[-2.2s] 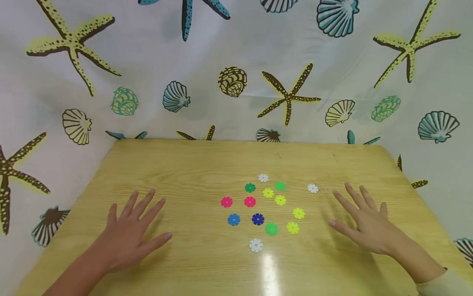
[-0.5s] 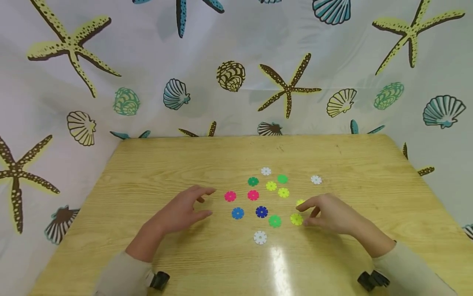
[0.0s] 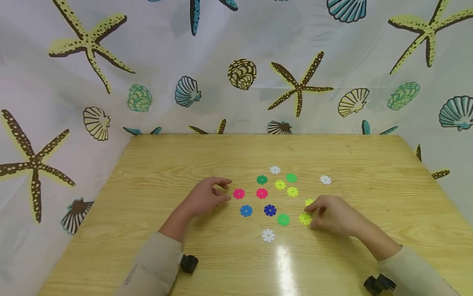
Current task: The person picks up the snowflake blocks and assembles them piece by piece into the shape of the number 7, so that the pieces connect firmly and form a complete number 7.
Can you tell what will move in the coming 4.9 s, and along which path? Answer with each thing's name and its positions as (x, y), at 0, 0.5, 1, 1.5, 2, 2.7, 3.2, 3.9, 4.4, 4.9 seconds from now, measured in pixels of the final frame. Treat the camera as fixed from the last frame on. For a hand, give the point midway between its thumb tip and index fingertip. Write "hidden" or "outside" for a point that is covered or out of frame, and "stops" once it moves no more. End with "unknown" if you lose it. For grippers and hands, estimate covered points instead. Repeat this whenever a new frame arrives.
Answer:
pink snowflake block: (239, 194) (239, 194) (241, 194) (240, 195) (237, 185) (241, 182) (251, 185) (264, 188) stops
yellow snowflake block: (305, 219) (306, 218) (307, 218) (306, 215) (304, 206) (295, 191) (285, 187) (276, 187) (274, 186) (274, 184)
left hand: (220, 185) (226, 187) (229, 189) (226, 189) (226, 178) (229, 177) (238, 181) (249, 182) stops
right hand: (288, 210) (286, 212) (287, 211) (288, 206) (288, 199) (281, 186) (272, 185) (266, 185) stops

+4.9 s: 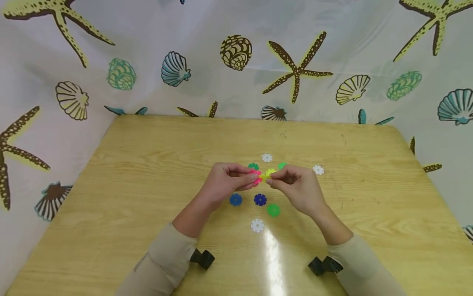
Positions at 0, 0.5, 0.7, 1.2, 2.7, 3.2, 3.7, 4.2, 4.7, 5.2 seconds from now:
pink snowflake block: (256, 176) (251, 171) (251, 175) (250, 174) (240, 168) (240, 169) (240, 170) (243, 172) (244, 173) (246, 174)
yellow snowflake block: (265, 176) (263, 172) (262, 173) (261, 172) (251, 168) (251, 169) (252, 171) (255, 173) stops
light green snowflake block: (273, 210) (273, 210) (273, 210) (273, 210) (274, 209) (275, 199) (273, 186) (272, 179) (268, 179) (267, 178)
right hand: (255, 178) (252, 174) (252, 174) (253, 173) (258, 202) (259, 191) (258, 179) (259, 173) (255, 175) (255, 174)

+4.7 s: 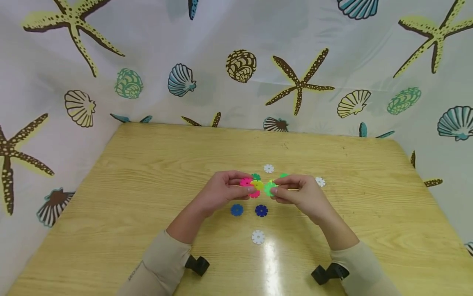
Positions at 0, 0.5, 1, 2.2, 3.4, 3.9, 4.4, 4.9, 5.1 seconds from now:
pink snowflake block: (247, 183) (249, 184) (244, 187) hidden (236, 185) stops
yellow snowflake block: (258, 184) (259, 185) (259, 187) hidden (245, 183) stops
light green snowflake block: (271, 189) (270, 188) (268, 190) (266, 193) (255, 186) stops
white snowflake block: (258, 237) (258, 237) (258, 237) (258, 237) (258, 237) (258, 237) (260, 233) (261, 223) (261, 217)
right hand: (258, 184) (258, 184) (256, 184) (253, 185) (246, 212) (245, 226) (246, 225) (249, 214) (250, 209)

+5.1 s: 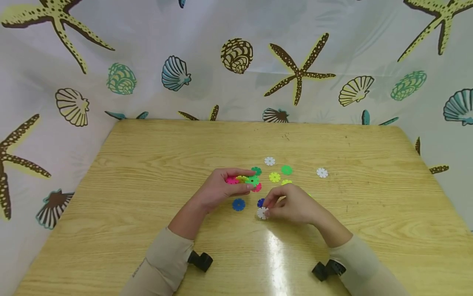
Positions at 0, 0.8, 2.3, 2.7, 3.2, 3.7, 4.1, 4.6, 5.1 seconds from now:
pink snowflake block: (232, 181) (233, 182) (235, 184) (235, 185) (234, 185) (224, 179) (210, 174) stops
yellow snowflake block: (242, 178) (242, 179) (244, 182) (244, 182) (243, 182) (232, 176) (218, 172) stops
light green snowflake block: (252, 181) (252, 183) (255, 186) (255, 186) (254, 186) (243, 180) (229, 175) stops
white snowflake block: (262, 213) (267, 193) (266, 187) (265, 187) (264, 185) (253, 179) (240, 174) stops
left hand: (238, 177) (240, 178) (243, 180) (244, 180) (243, 181) (233, 176) (220, 171) stops
right hand: (251, 205) (255, 188) (255, 183) (254, 183) (252, 183) (245, 188) (232, 192) (224, 199) (227, 194)

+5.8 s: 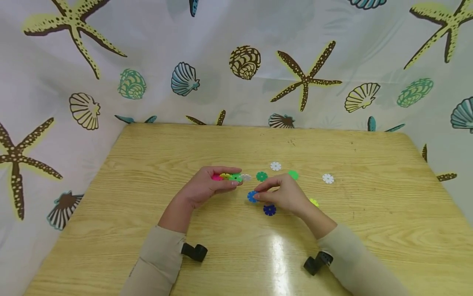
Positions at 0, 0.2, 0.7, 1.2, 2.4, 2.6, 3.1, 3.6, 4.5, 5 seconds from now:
pink snowflake block: (217, 178) (218, 178) (219, 178) (221, 179) (225, 181) (226, 182) (226, 183) (228, 184) (231, 203) (234, 206)
yellow snowflake block: (225, 176) (226, 176) (227, 177) (228, 177) (234, 179) (234, 179) (234, 181) (236, 182) hidden hidden
light green snowflake block: (236, 178) (237, 178) (237, 179) (238, 179) (244, 180) (245, 181) (245, 182) (247, 183) (247, 191) (246, 188)
white snowflake block: (246, 177) (247, 178) (248, 178) (249, 178) (254, 178) (255, 178) (255, 181) (256, 183) (255, 187) (252, 181)
light blue snowflake block: (253, 197) (254, 197) (257, 189) (261, 181) (263, 181) (264, 181) (265, 184) (264, 184) (263, 184) (258, 178)
left hand: (226, 174) (227, 174) (228, 175) (230, 175) (236, 177) (236, 177) (236, 179) (238, 179) (244, 181) (243, 176)
right hand: (241, 190) (242, 189) (247, 182) (250, 177) (251, 175) (251, 175) (251, 178) (251, 178) (251, 172) (250, 173)

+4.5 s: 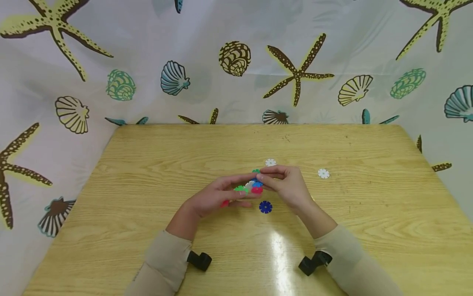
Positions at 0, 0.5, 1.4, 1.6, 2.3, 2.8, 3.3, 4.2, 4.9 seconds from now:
light green snowflake block: (241, 190) (240, 187) (233, 179) (233, 179) (233, 180) (233, 181) (234, 182) (235, 185) (238, 185)
white snowflake block: (249, 186) (246, 180) (239, 173) (239, 174) (240, 175) (240, 176) (241, 178) (244, 181) (246, 180)
light blue snowflake block: (257, 183) (252, 176) (245, 170) (245, 169) (246, 171) (247, 173) (247, 174) (250, 177) (252, 177)
dark blue snowflake block: (265, 207) (265, 207) (265, 207) (265, 207) (268, 204) (265, 195) (264, 190) (261, 179) (259, 180)
left hand: (237, 180) (237, 175) (231, 168) (231, 168) (233, 169) (233, 169) (234, 171) (236, 174) (238, 174)
right hand: (245, 171) (244, 172) (250, 198) (249, 199) (253, 197) (252, 188) (251, 186) (249, 176) (247, 179)

